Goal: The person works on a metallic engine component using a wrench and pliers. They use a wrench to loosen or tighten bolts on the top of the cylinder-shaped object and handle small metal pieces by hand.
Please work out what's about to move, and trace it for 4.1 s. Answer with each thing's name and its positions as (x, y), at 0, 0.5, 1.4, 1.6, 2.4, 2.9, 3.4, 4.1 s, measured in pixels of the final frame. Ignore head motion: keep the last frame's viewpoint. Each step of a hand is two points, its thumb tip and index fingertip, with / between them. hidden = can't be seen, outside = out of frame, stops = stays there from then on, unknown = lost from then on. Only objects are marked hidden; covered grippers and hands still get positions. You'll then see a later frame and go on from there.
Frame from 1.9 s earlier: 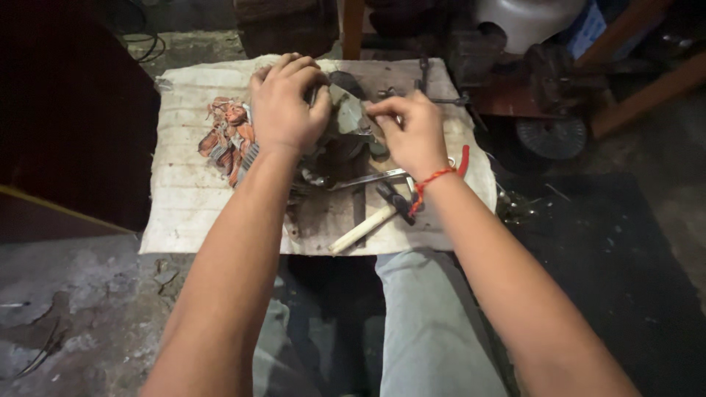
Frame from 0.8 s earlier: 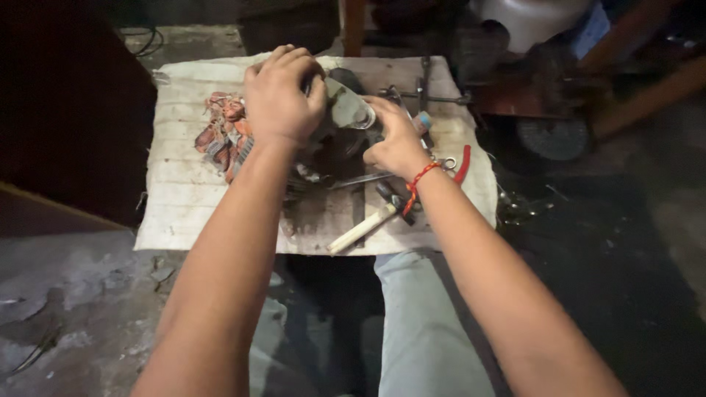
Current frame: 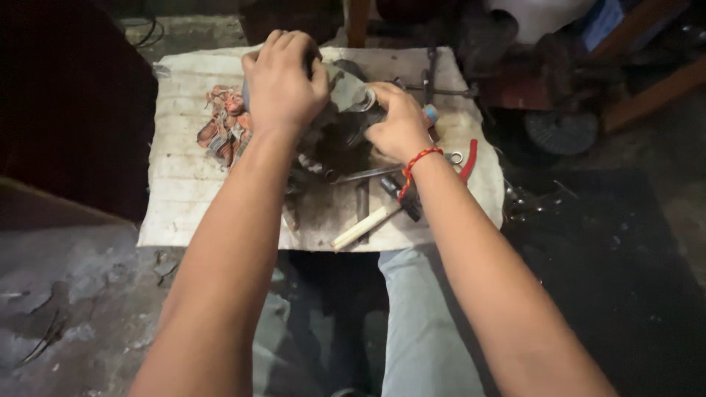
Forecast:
left hand: (315, 63)/(312, 55) (320, 67)/(315, 57) (330, 76)/(302, 44) (338, 76)/(297, 40) (332, 79)/(294, 44) (339, 82)/(293, 40) (339, 95)/(299, 51) (338, 88)/(296, 45)
right hand: (368, 130)/(362, 89) (388, 122)/(381, 97) (362, 139)/(375, 74) (359, 153)/(363, 103) (412, 129)/(404, 106) (354, 152)/(343, 123) (363, 136)/(355, 111) (354, 147)/(354, 91)

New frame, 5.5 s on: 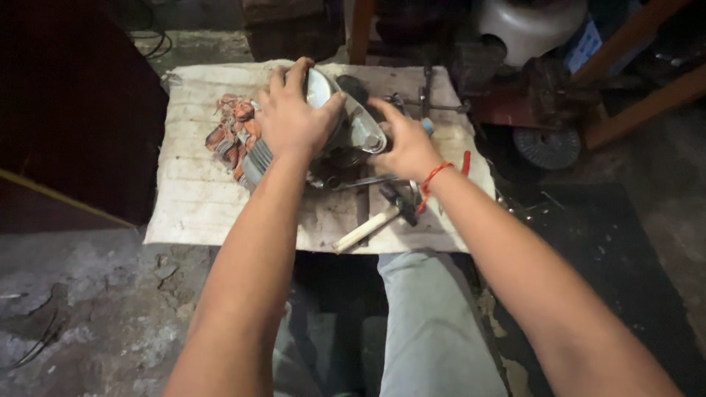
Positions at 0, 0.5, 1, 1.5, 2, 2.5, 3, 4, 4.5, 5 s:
small gray-brown piece of sandpaper: hidden hidden hidden (410, 156) (375, 112) (360, 104) (361, 93) (362, 102) (375, 91) (358, 94)
left hand: (341, 100)/(304, 60) (342, 102)/(308, 61) (345, 98)/(306, 57) (344, 98)/(308, 57) (342, 96)/(306, 58) (343, 96)/(305, 57) (345, 98)/(308, 57) (344, 98)/(310, 59) (335, 77)/(304, 53) (327, 73)/(307, 58)
right hand: (369, 161)/(366, 107) (369, 134)/(354, 119) (385, 121)/(368, 104) (422, 162)/(412, 143) (378, 113)/(380, 99) (353, 120)/(377, 89) (353, 99)/(360, 83) (351, 117)/(359, 95) (365, 92)/(371, 85) (349, 111)/(358, 90)

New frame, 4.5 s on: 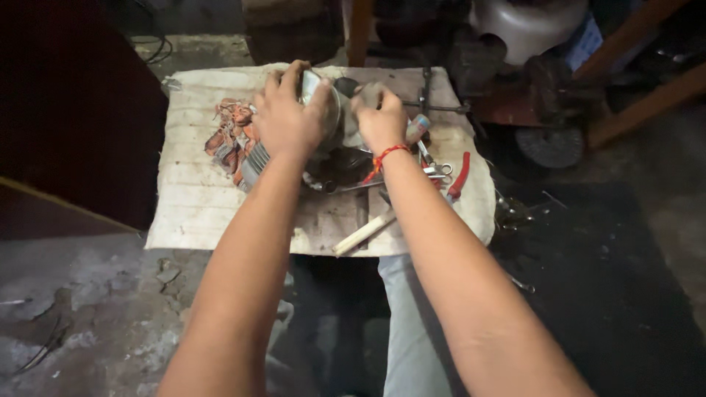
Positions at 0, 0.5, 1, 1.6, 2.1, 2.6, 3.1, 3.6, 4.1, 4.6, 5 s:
small gray-brown piece of sandpaper: (370, 96) (353, 100) (358, 100) (356, 100) (364, 109) (358, 115) (368, 112) (368, 108) (361, 105) (365, 106) (374, 106)
right hand: (360, 98)/(366, 90) (344, 117)/(353, 95) (346, 114)/(366, 91) (346, 115)/(358, 101) (351, 118)/(358, 108) (344, 131)/(358, 112) (350, 118)/(358, 109) (352, 118)/(359, 107) stops

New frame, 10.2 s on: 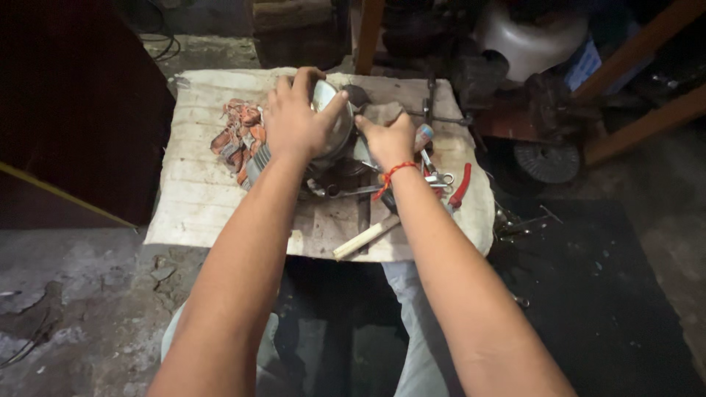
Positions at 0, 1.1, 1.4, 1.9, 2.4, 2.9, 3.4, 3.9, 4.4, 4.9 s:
small gray-brown piece of sandpaper: (381, 115) (379, 115) (374, 119) (381, 113) (373, 113) (414, 123) (370, 116) (362, 119) (388, 107) (371, 132)
right hand: (359, 119)/(374, 115) (358, 124)/(378, 114) (353, 132)/(368, 112) (358, 120)/(372, 114) (352, 120)/(368, 112) (395, 129)/(416, 127) (361, 136)/(381, 112) (359, 136)/(369, 116) (377, 113)/(393, 97) (368, 107)/(372, 101)

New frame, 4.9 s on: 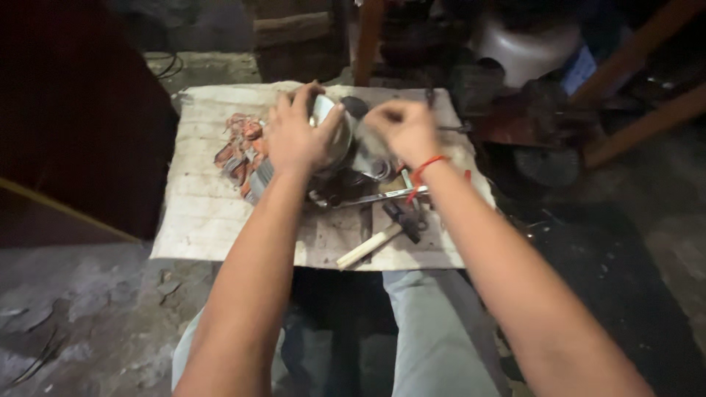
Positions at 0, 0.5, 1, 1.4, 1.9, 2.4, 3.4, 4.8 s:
right hand: (370, 116)/(374, 111) (364, 173)/(372, 146) (331, 206)/(360, 139) (333, 204)/(362, 137) (341, 223)/(361, 153) (358, 194)/(360, 143) (364, 190)/(367, 137) (357, 193)/(361, 154)

